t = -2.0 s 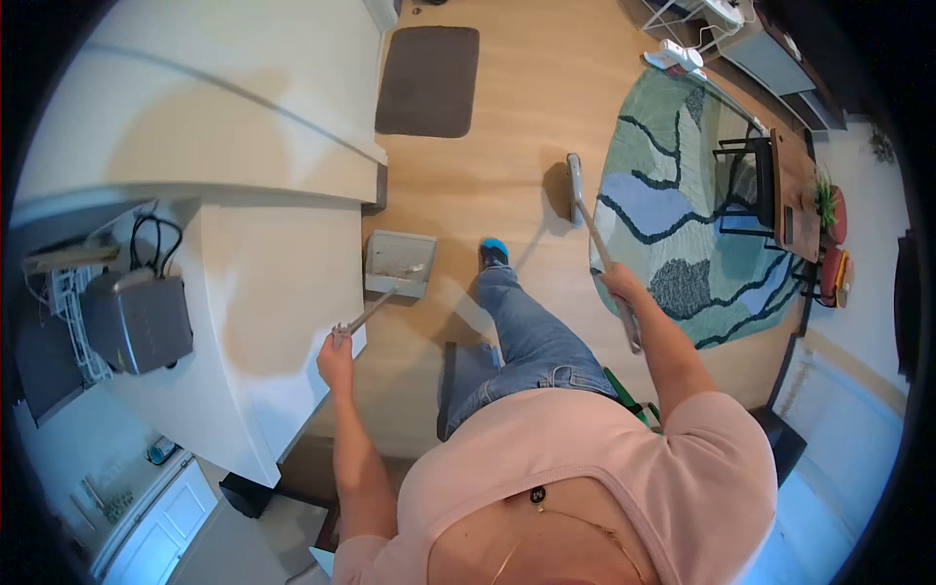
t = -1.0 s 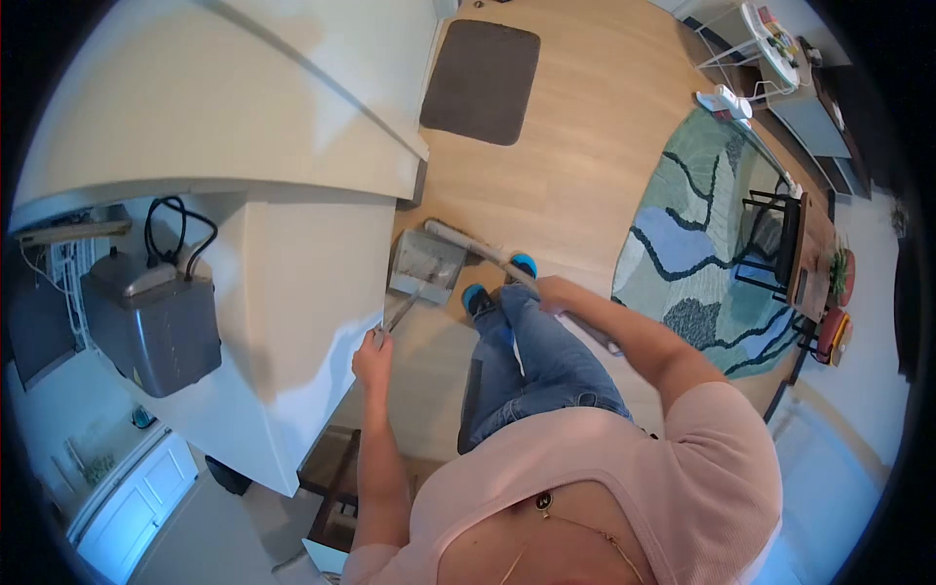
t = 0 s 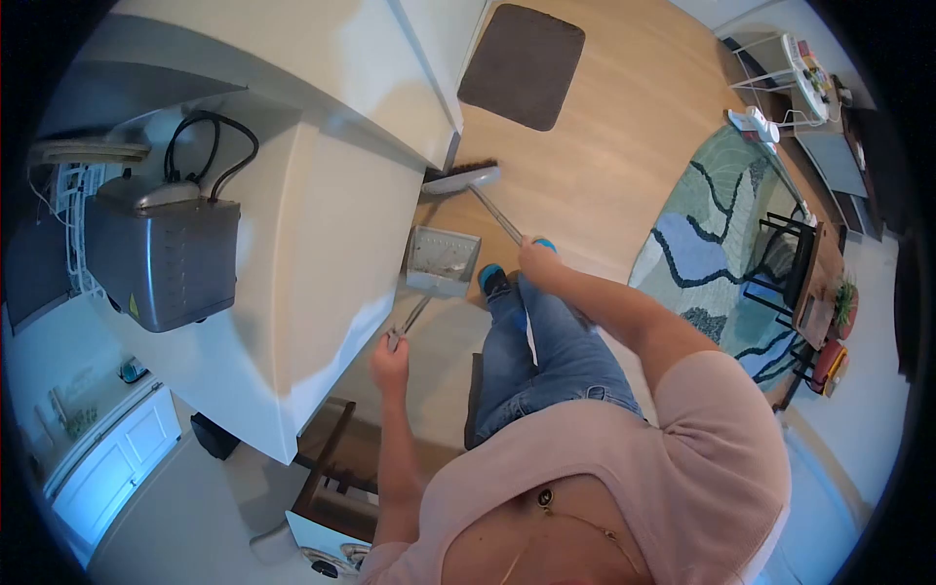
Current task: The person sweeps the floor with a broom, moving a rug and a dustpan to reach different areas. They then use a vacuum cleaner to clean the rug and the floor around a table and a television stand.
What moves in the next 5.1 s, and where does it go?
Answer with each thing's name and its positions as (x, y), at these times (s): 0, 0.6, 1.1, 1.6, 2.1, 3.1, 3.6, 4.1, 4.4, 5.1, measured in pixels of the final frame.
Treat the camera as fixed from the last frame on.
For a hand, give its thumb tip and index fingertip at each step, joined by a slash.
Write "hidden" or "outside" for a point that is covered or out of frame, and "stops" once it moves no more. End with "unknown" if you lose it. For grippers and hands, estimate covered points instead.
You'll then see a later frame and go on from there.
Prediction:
gray long-handled broom: (500, 219) (509, 227) (544, 287) (658, 305) (670, 239) (716, 83) (752, 249) (752, 153) (782, 176) (779, 259)
gray long-handled dustpan: (440, 263) (434, 273) (444, 271) (516, 184) (569, 96) (611, 46) (605, 47) (623, 48) (617, 47) (613, 48)
left hand: (403, 337)/(396, 335) (395, 356)/(388, 353) (404, 351)/(394, 343) (490, 227)/(477, 215) (623, 37)/(616, 37) outside outside (713, 11)/(706, 3) (708, 24)/(700, 20) (790, 115)/(782, 108)
right hand: (528, 269)/(528, 246) (539, 276)/(541, 258) (588, 345)/(594, 328) (645, 372)/(646, 374) (654, 242)/(652, 249) (707, 92)/(704, 98) (742, 245)/(738, 252) (745, 157)/(742, 166) (776, 197)/(772, 203) (767, 254)/(766, 257)

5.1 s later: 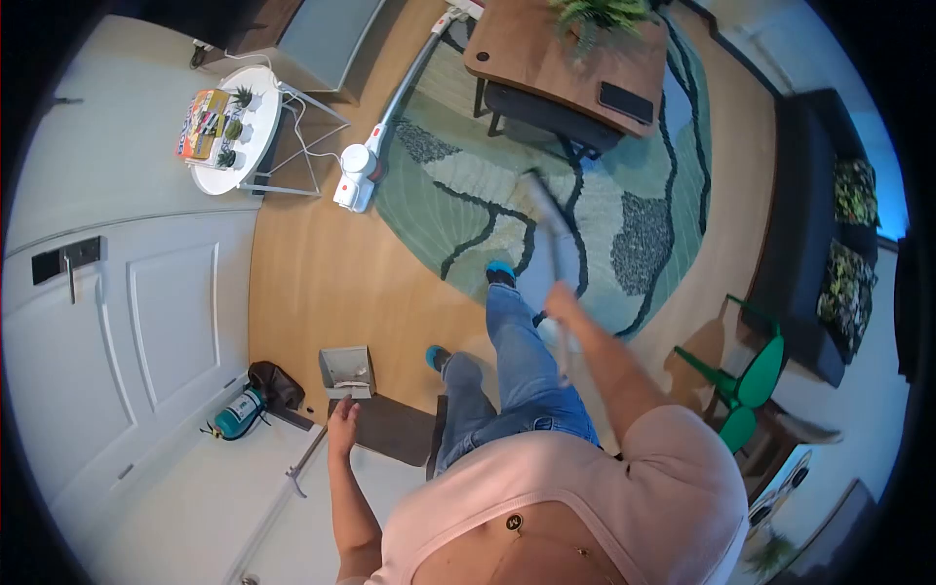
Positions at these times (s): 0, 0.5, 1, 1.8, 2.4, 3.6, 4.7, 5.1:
gray long-handled broom: (556, 252) (574, 203) (495, 255) (483, 223) (359, 303) outside outside outside
left hand: (357, 406)/(349, 396) (367, 433)/(359, 427) (380, 420)/(378, 413) (336, 431)/(336, 426) (318, 378)/(319, 374) outside outside outside
right hand: (551, 311)/(555, 307) (590, 248)/(592, 242) (547, 283)/(545, 275) (505, 256)/(510, 240) (390, 316)/(401, 311) outside outside outside

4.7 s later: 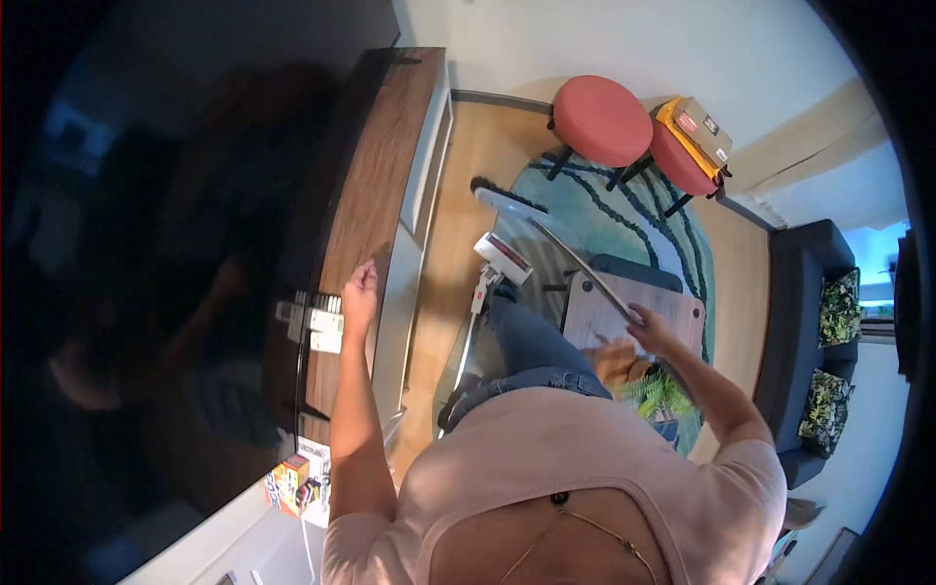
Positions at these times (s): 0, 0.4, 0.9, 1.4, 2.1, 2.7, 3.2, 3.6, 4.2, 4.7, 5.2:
gray long-handled broom: (575, 259) (546, 156) (526, 179) (501, 105) (513, 175) (500, 163) (495, 264) (463, 182) (456, 247) (477, 322) (443, 287)
left hand: (373, 270)/(372, 261) (412, 164)/(400, 140) (416, 162)/(406, 131) (414, 166)/(404, 135) (414, 163)/(403, 134) (416, 164)/(408, 133) (416, 165)/(408, 135) (415, 166)/(407, 138) (415, 167)/(407, 140) (413, 165)/(399, 156) (384, 446)/(376, 437)
right hand: (631, 329)/(631, 306) (564, 186)/(561, 177) (547, 212)/(549, 201) (522, 132)/(518, 123) (534, 215)/(533, 200) (524, 198)/(521, 184) (544, 295)/(531, 276) (480, 210)/(477, 196) (495, 280)/(486, 263) (526, 345)/(514, 330) (470, 326)/(467, 307)

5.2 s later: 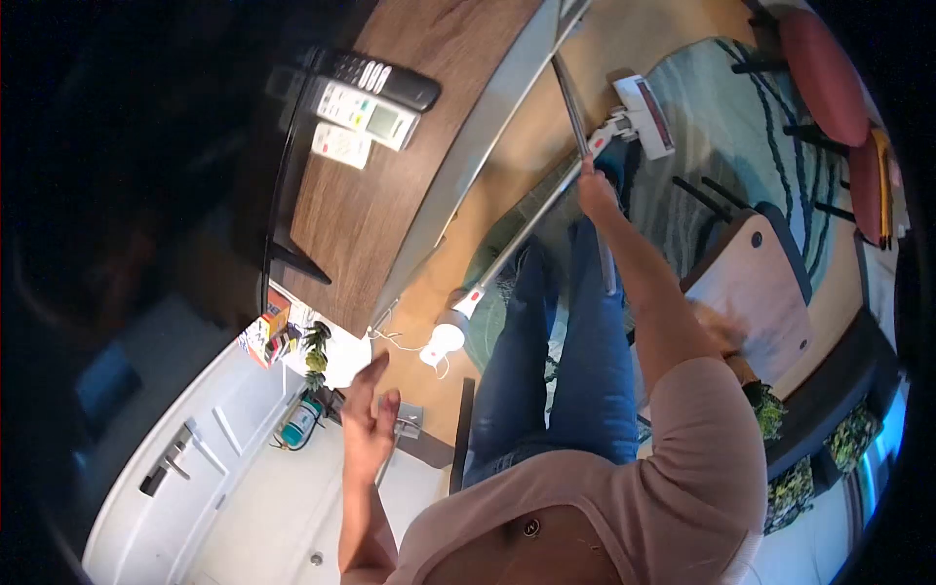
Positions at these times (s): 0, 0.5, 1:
gray long-handled broom: (573, 114) (533, 202) (555, 291)
left hand: (395, 392)/(385, 363) (436, 420)/(430, 401) (434, 469)/(428, 455)
right hand: (590, 187)/(597, 159) (584, 280)/(577, 250) (626, 346)/(619, 313)

